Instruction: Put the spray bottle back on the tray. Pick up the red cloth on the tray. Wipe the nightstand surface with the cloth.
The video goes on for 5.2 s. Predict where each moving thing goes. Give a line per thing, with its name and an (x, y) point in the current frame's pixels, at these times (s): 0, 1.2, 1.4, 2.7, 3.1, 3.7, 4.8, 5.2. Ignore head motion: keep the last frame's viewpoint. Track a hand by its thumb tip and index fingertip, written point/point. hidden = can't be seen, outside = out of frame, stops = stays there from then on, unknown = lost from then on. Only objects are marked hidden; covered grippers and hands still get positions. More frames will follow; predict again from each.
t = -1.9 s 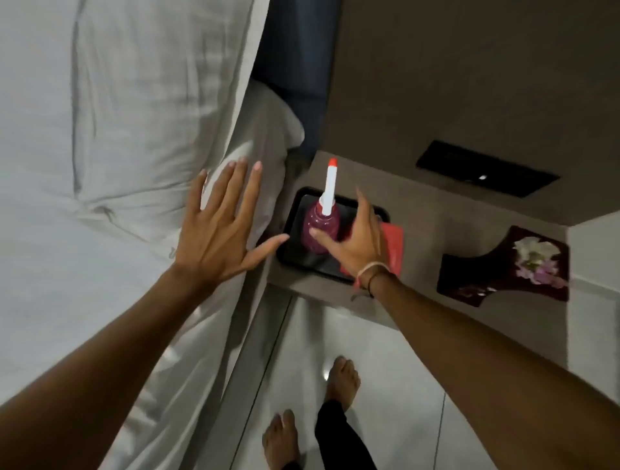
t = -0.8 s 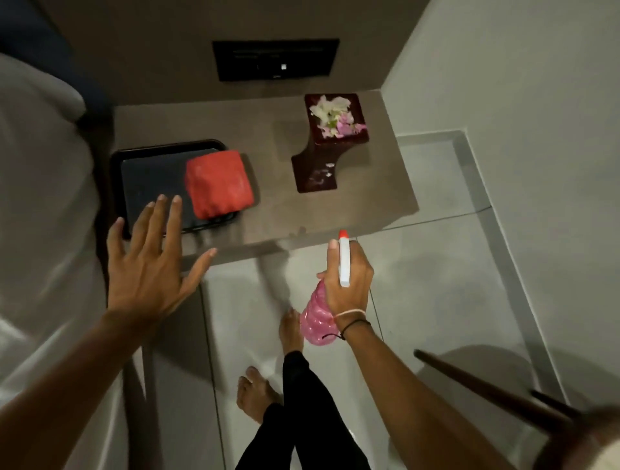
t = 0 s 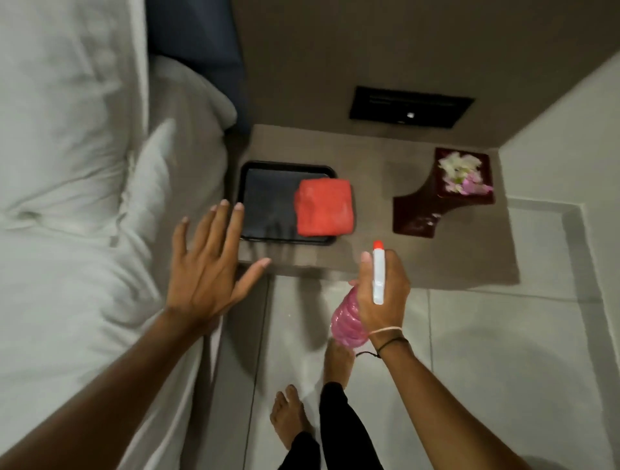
pink spray bottle: (356, 309) (324, 192) stops
red cloth: (325, 206) (325, 206) (325, 206) (374, 266) (432, 305) (452, 276) (425, 219) (465, 235)
left hand: (260, 254)/(230, 205) (241, 225)/(202, 187) (283, 243)/(256, 210) (355, 225)/(353, 220) (485, 199)/(485, 157) (492, 195)/(497, 167) (487, 165)/(501, 141) (485, 168)/(504, 142)
right hand: (368, 251)/(370, 267) (273, 196)/(289, 159) (326, 201)/(344, 181) (378, 270)/(373, 257) (439, 307)/(433, 290) (458, 280)/(456, 264) (397, 228)/(421, 211) (440, 245)/(474, 218)

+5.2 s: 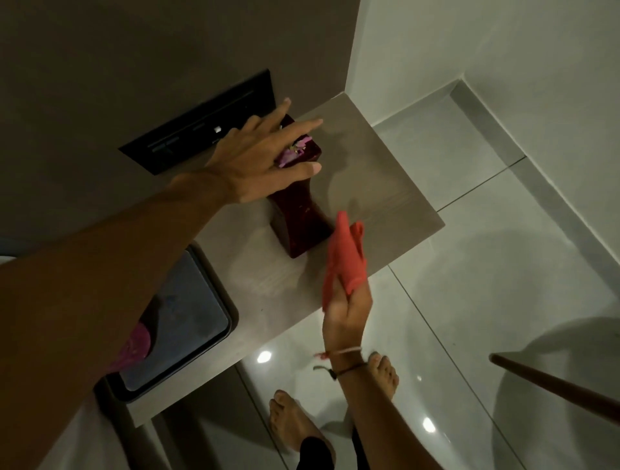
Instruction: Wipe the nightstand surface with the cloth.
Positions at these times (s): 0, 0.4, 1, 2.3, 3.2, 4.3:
red cloth: (346, 259) (324, 220) (377, 242) (339, 231) (287, 259) (302, 264)
left hand: (317, 167)/(320, 117) (320, 169)/(322, 120) (323, 201)/(314, 125) (331, 203)/(312, 124) (329, 189)/(307, 115) (331, 197)/(310, 119)
right hand: (334, 273)/(346, 227) (297, 242)/(323, 207) (365, 250)/(372, 229) (300, 253)/(333, 214) (305, 255)/(291, 237) (282, 288)/(299, 245)

